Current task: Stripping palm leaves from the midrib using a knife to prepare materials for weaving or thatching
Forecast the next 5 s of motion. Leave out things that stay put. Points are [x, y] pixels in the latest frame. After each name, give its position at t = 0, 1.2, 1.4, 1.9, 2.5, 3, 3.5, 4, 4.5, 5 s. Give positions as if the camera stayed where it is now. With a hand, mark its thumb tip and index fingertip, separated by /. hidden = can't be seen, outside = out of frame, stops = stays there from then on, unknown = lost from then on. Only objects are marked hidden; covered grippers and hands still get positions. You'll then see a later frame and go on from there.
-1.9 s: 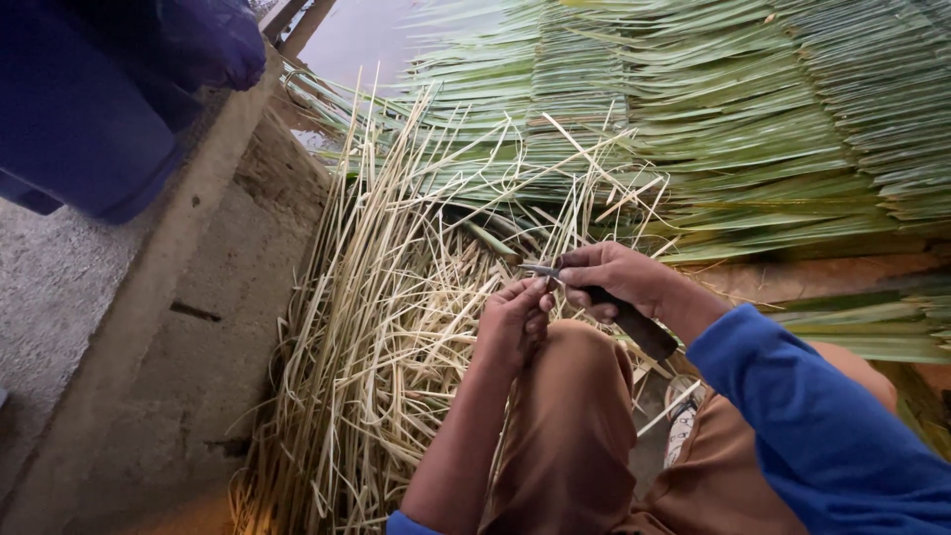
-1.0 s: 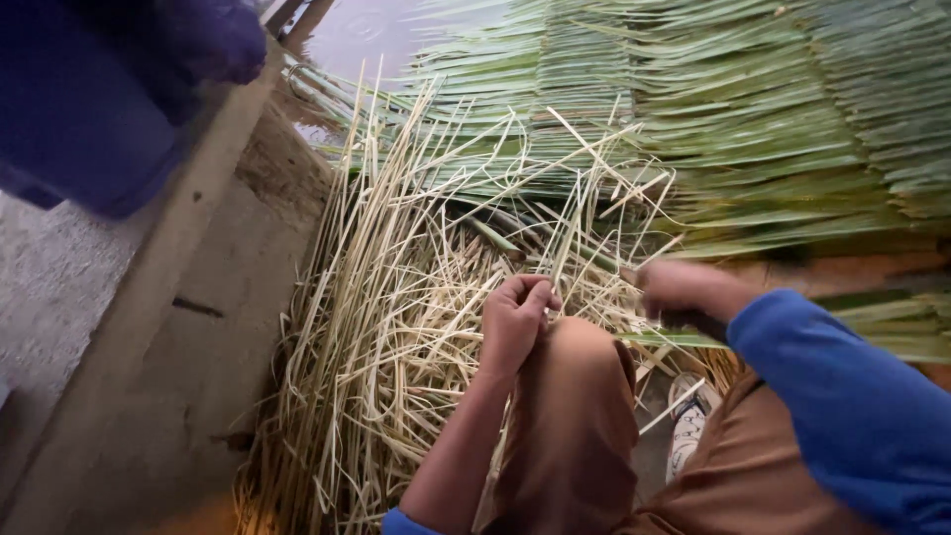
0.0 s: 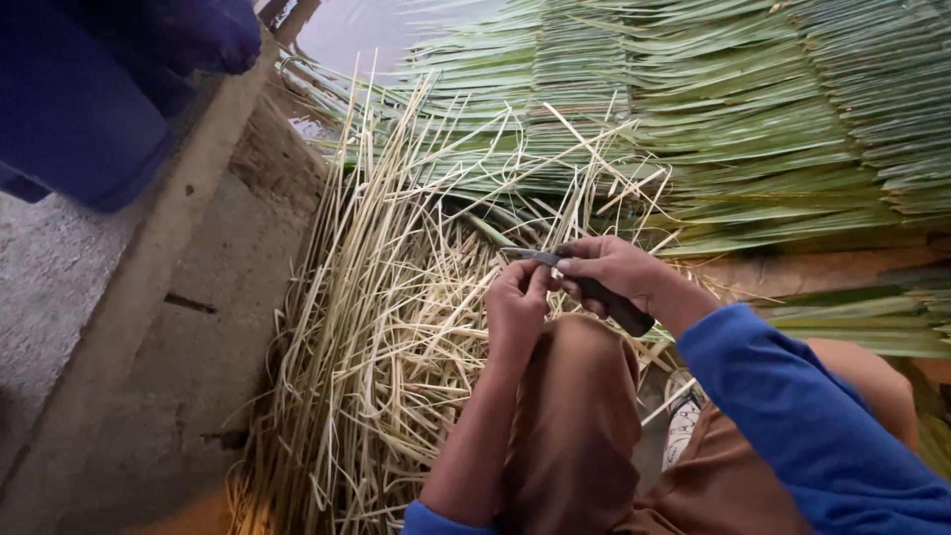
knife with dark handle: [582, 282] [622, 257] [582, 289] [586, 277] [621, 259] [596, 265] [632, 237] [578, 283] [586, 274] [635, 219]
thin palm midrib strip: [547, 270] [543, 272] [547, 280] [548, 275] [539, 276] [549, 283] [541, 293] [533, 279] [540, 282] [542, 291]
left hand: [545, 270]/[549, 271] [537, 283]/[539, 280] [544, 277]/[547, 274] [545, 281]/[547, 279] [535, 287]/[539, 286] [542, 289]/[546, 287] [536, 302]/[542, 302] [524, 270]/[528, 267] [533, 279]/[536, 276] [535, 288]/[539, 287]
right hand: [563, 266]/[554, 257] [596, 232]/[592, 216] [560, 268]/[554, 256] [565, 257]/[560, 247] [594, 239]/[589, 227] [574, 247]/[566, 238] [617, 208]/[619, 193] [557, 261]/[538, 251] [567, 252]/[555, 258] [618, 187]/[608, 180]

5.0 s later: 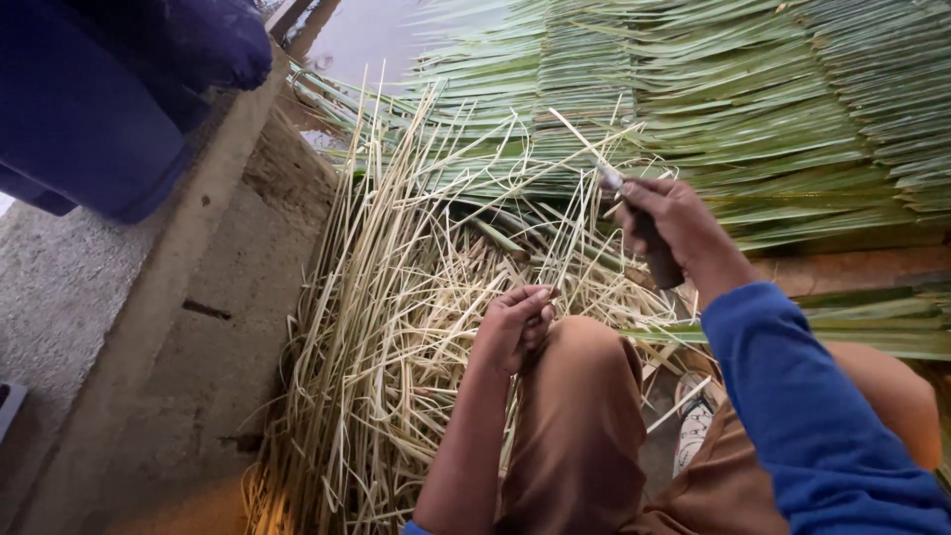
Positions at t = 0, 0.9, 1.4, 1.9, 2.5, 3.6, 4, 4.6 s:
knife with dark handle: [642, 223] [587, 287] [605, 258] [625, 249] [598, 285] [580, 289] [587, 288] [586, 281]
thin palm midrib strip: [550, 294] [539, 301] [549, 296] [541, 282] [545, 260] [550, 264] [552, 280] [551, 274]
left hand: [542, 292]/[546, 290] [539, 273]/[549, 274] [551, 278]/[559, 282] [532, 280]/[543, 279] [540, 274]/[539, 272] [545, 273]/[550, 274] [549, 270]/[550, 268] [545, 277]/[548, 275]
right hand: [625, 191]/[615, 184] [567, 271]/[554, 258] [589, 241]/[580, 236] [608, 214]/[609, 209] [572, 260]/[564, 256] [560, 268]/[548, 260] [564, 267]/[554, 257] [565, 261]/[563, 258]

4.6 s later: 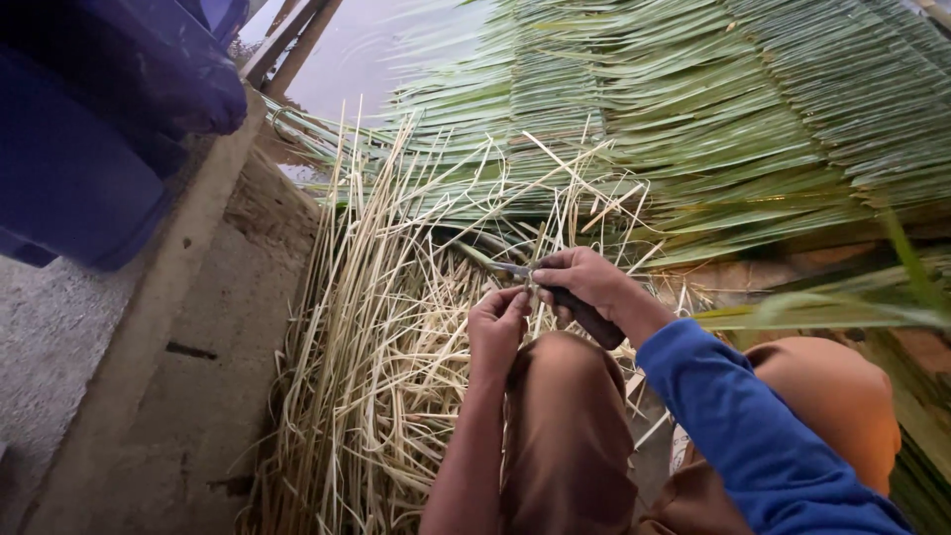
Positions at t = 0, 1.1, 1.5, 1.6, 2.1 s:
knife with dark handle: [562, 296] [597, 275] [565, 299] [565, 295] [603, 260]
thin palm midrib strip: [528, 291] [514, 312] [526, 296] [526, 295] [526, 313]
left hand: [521, 294]/[524, 292] [509, 316]/[511, 315] [520, 295]/[522, 297] [521, 296]/[523, 298] [517, 319]/[524, 314]
right hand: [539, 277]/[537, 274] [569, 244]/[567, 243] [538, 282]/[536, 282] [539, 277]/[537, 277] [579, 226]/[569, 222]

